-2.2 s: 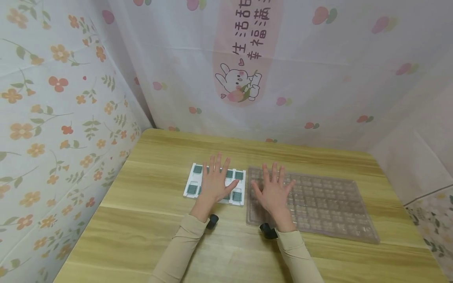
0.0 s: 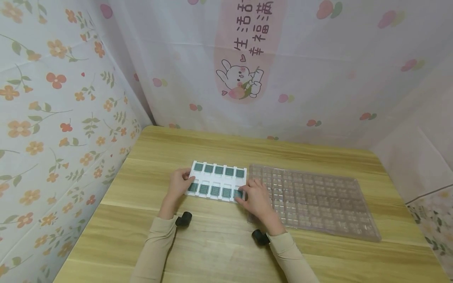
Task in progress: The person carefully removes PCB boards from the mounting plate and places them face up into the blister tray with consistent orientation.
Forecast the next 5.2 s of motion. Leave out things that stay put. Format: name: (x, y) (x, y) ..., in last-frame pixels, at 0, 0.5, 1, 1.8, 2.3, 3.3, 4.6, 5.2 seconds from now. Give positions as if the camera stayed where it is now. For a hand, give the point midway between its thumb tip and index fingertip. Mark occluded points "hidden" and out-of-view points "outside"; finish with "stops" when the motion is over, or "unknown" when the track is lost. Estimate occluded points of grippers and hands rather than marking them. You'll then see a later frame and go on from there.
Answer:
small green square PCB: (238, 194) (238, 195) (238, 194) (243, 189) (251, 183) (257, 170) stops
right hand: (240, 196) (241, 196) (241, 196) (246, 192) (253, 185) (260, 173) stops

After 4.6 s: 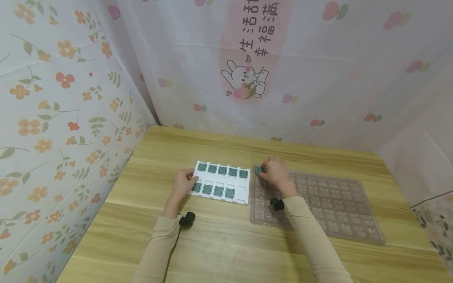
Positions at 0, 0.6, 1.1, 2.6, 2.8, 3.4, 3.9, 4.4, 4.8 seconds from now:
right hand: (263, 172) (263, 172) (263, 172) (264, 177) (263, 179) (259, 183) (254, 187) (247, 190) (243, 192)

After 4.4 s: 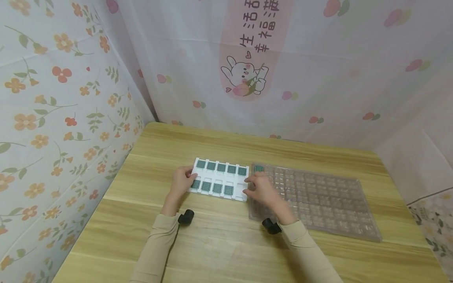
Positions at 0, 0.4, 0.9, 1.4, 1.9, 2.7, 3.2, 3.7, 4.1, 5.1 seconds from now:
small green square PCB: (229, 189) (229, 189) (229, 189) (229, 189) (228, 190) (228, 190) (230, 188) (237, 186) (242, 184) (257, 181)
right hand: (246, 188) (242, 189) (236, 189) (233, 190) (232, 191) (232, 191) (234, 190) (240, 188) (245, 186) (261, 183)

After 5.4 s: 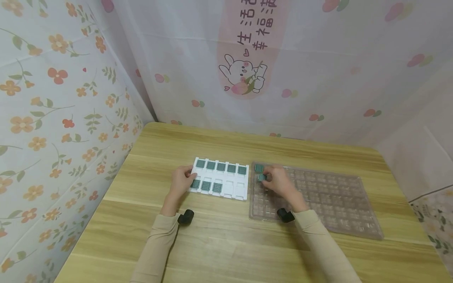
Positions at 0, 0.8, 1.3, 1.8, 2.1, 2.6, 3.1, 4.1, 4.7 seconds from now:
small green square PCB: (262, 178) (268, 171) stops
right hand: (266, 180) (272, 172) stops

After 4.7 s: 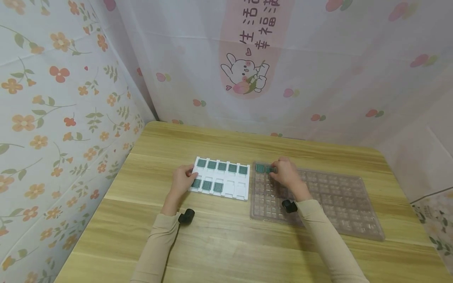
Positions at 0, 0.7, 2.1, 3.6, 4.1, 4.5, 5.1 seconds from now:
right hand: (274, 172) (271, 175) (257, 182) (242, 186) (237, 187) (232, 187) (228, 187)

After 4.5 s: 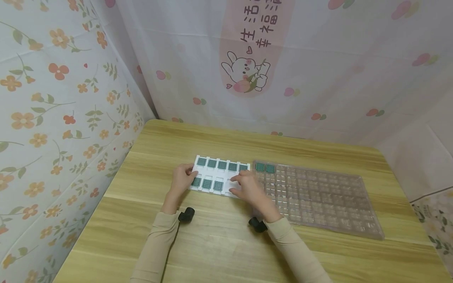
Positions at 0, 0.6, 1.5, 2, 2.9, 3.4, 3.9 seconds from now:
right hand: (232, 186) (228, 186) (224, 187) (223, 187) (222, 187) (222, 187) (226, 186)

